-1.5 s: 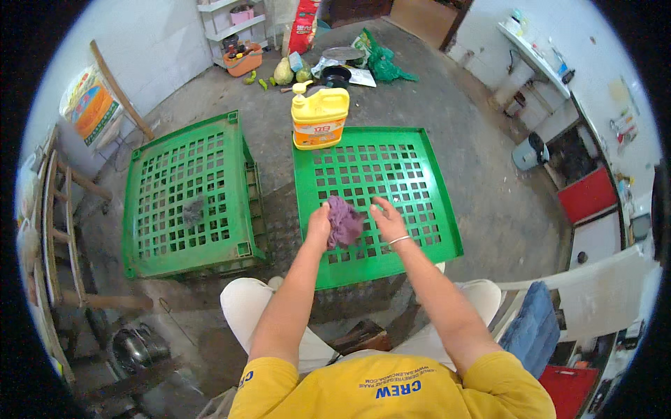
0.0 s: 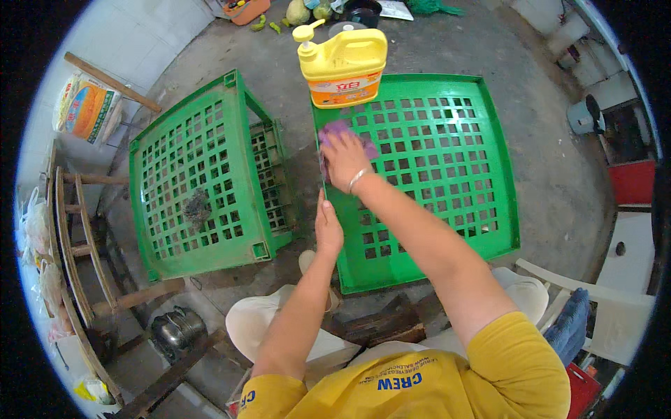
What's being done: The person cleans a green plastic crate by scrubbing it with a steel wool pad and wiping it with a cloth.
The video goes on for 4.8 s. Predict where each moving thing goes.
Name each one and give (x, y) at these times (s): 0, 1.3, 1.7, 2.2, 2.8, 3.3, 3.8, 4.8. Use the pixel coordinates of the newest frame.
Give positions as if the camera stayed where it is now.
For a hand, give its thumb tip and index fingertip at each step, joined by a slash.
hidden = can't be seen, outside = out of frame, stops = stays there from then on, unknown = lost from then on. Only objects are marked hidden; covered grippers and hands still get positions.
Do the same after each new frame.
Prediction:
purple cloth: (347, 141) (490, 223) (495, 166) (458, 83) (382, 119) (420, 131) (391, 131) (489, 80)
clean green plastic crate: (419, 176) (424, 179) (421, 171) (413, 163) (418, 168) (415, 174) (417, 167) (420, 159)
left hand: (326, 199)/(322, 189) (324, 193)/(310, 180) (324, 200)/(309, 181) (328, 211)/(312, 189) (329, 204)/(314, 184) (332, 203)/(317, 184) (331, 203)/(315, 184) (327, 206)/(317, 190)
right hand: (329, 165)/(326, 146) (481, 241)/(503, 229) (473, 179)/(494, 166) (445, 94)/(448, 84) (394, 152)/(381, 144) (461, 126)/(461, 121) (399, 161)/(396, 137) (495, 78)/(499, 80)

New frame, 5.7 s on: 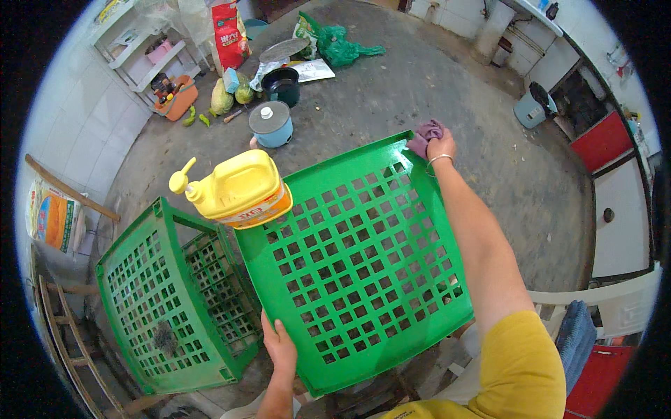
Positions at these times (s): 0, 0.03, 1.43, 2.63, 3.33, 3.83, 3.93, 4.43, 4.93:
purple cloth: (426, 136) (426, 136) (396, 160) (404, 153) (465, 259) (438, 277) (447, 275) (426, 283) (321, 332)
clean green plastic crate: (353, 259) (352, 259) (351, 263) (357, 262) (364, 256) (360, 247) (359, 250) (368, 254) (373, 256)
left hand: (277, 320)/(265, 305) (277, 320)/(265, 305) (276, 315)/(265, 301) (273, 315)/(263, 306) (275, 297)/(266, 288) (281, 309)/(269, 303) (280, 315)/(273, 310) (280, 314)/(276, 309) (284, 311)/(288, 305)
right hand: (429, 132)/(432, 123) (429, 131)/(432, 120) (404, 172)/(416, 157) (423, 159)/(427, 149) (478, 279)/(483, 267) (470, 293)/(469, 286) (478, 290)/(477, 283) (438, 313)/(450, 301) (355, 364)/(363, 352)

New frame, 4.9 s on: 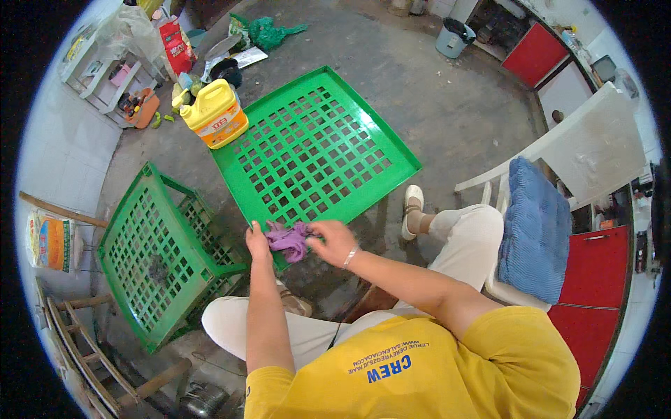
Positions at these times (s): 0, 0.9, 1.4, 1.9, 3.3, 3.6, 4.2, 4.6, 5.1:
purple cloth: (288, 240) (302, 224) (301, 220) (349, 130) (300, 203) (299, 202) (287, 172) (276, 101) (222, 136)
yellow detergent pump jug: (215, 115) (215, 115) (215, 115) (215, 115) (270, 89) (308, 91) stops
clean green plastic crate: (311, 159) (309, 150) (309, 145) (308, 149) (296, 145) stops
left hand: (253, 221)/(257, 221) (266, 215)/(264, 211) (271, 208)/(271, 206) (277, 212)/(260, 207) (310, 220)/(297, 195) (299, 218)/(296, 200) (268, 194)/(248, 191) (281, 209)/(258, 200) (282, 209)/(259, 200)
right hand: (312, 238)/(316, 227) (376, 161)/(380, 164) (305, 226)/(297, 213) (350, 142)/(348, 127) (281, 63)/(288, 55) (324, 75)/(328, 60) (280, 162)/(283, 157) (260, 117)/(262, 106) (225, 143)/(218, 138)

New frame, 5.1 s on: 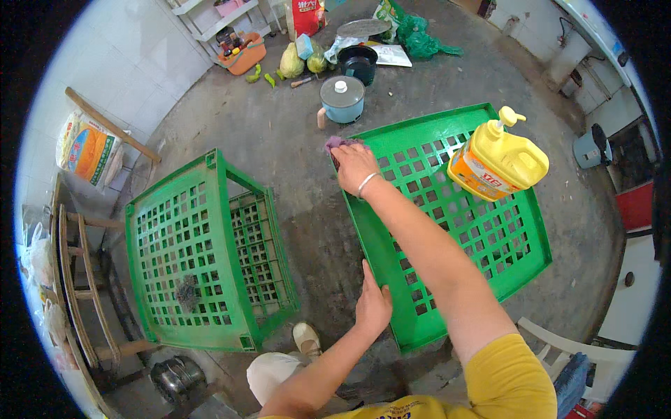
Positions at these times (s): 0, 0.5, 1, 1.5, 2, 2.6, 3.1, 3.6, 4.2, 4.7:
purple cloth: (339, 146) (372, 238) (389, 265) (396, 312) (440, 336) (385, 359) (405, 338) (387, 317) (508, 286) (394, 322)
clean green plastic crate: (443, 215) (445, 221) (454, 222) (450, 224) (465, 243) stops
left hand: (385, 286)/(361, 262) (391, 288)/(362, 256) (379, 272)/(372, 258) (375, 273)/(369, 259) (410, 308)/(410, 295) (356, 353)/(359, 346) (383, 347)/(387, 332) (379, 319)/(385, 313) (389, 323)/(379, 308) (379, 315)/(379, 303)
right hand: (344, 164)/(337, 152) (388, 257)/(374, 250) (405, 295)/(392, 286) (409, 333)/(407, 327) (451, 323)/(431, 313) (414, 353)/(415, 346) (423, 333)/(428, 325) (390, 329)/(401, 313) (507, 281)/(509, 272) (407, 313)/(410, 307)

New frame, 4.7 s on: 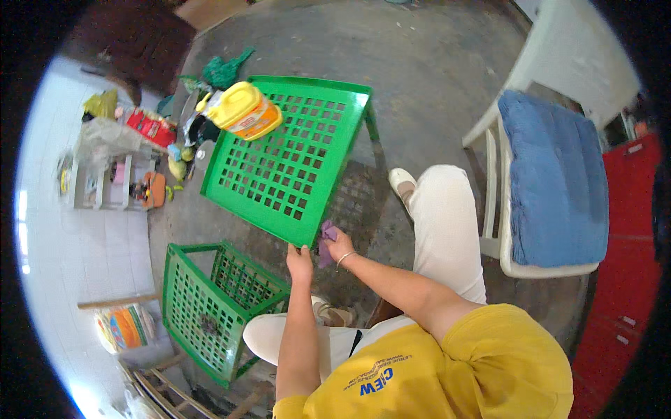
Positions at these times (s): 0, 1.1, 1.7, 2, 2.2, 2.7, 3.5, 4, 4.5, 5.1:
purple cloth: (327, 241) (344, 174) (319, 197) (316, 172) (304, 194) (261, 206) (285, 175) (267, 167) (277, 215) (259, 168)
clean green plastic crate: (286, 155) (286, 147) (274, 131) (274, 116) (274, 114) (274, 114) (274, 114) (274, 114) (275, 115) (281, 110)
dusty green plastic crate: (202, 314) (202, 314) (202, 314) (202, 314) (202, 314) (202, 314) (216, 307) (215, 299) stops
left hand: (304, 244)/(299, 237) (311, 244)/(298, 235) (291, 279)/(289, 272) (298, 283)/(296, 277) (287, 292)/(286, 285) (257, 319)/(265, 325) (268, 295)/(271, 297) (267, 213)/(272, 210) (276, 207)/(278, 203) (266, 161)/(254, 165)
right hand: (327, 227)/(329, 222) (338, 181)/(346, 165) (313, 189)/(305, 188) (308, 164)/(304, 159) (303, 198)/(297, 190) (252, 201)/(251, 190) (285, 175)/(278, 168) (264, 166)/(261, 154) (294, 179)/(301, 171) (294, 179)/(279, 154)

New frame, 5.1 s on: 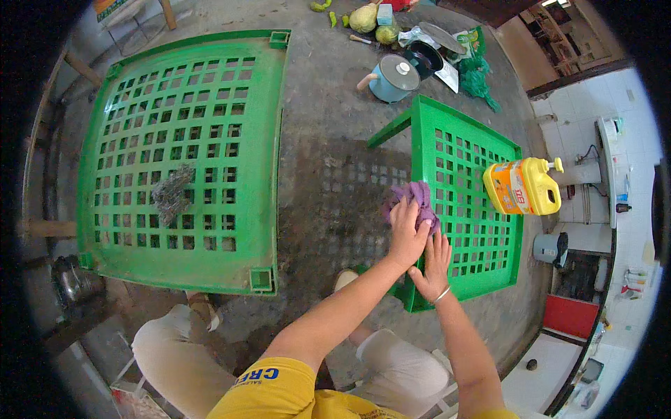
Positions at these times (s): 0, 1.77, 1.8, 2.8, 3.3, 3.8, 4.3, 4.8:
purple cloth: (414, 205) (392, 303) (386, 304) (243, 229) (260, 192) (348, 219) (350, 242) (348, 251)
dusty green plastic crate: (178, 157) (178, 157) (178, 157) (178, 157) (170, 149) (234, 181) (249, 204) (249, 204)
gray steel wool pad: (173, 194) (173, 194) (173, 194) (173, 194) (173, 194) (173, 194) (291, 235) (180, 218)
left hand: (426, 219)/(417, 197) (386, 301)/(394, 298) (381, 296)/(391, 293) (157, 244)/(159, 208) (93, 209)/(90, 210) (129, 230)/(127, 232) (276, 260)/(285, 222) (178, 233)/(171, 200)
right hand: (406, 268)/(433, 233) (493, 266)/(465, 241) (494, 271)/(464, 246) (247, 228)/(261, 193) (274, 188)/(284, 184) (371, 223)/(374, 212) (345, 270)/(368, 222) (349, 252)/(360, 224)

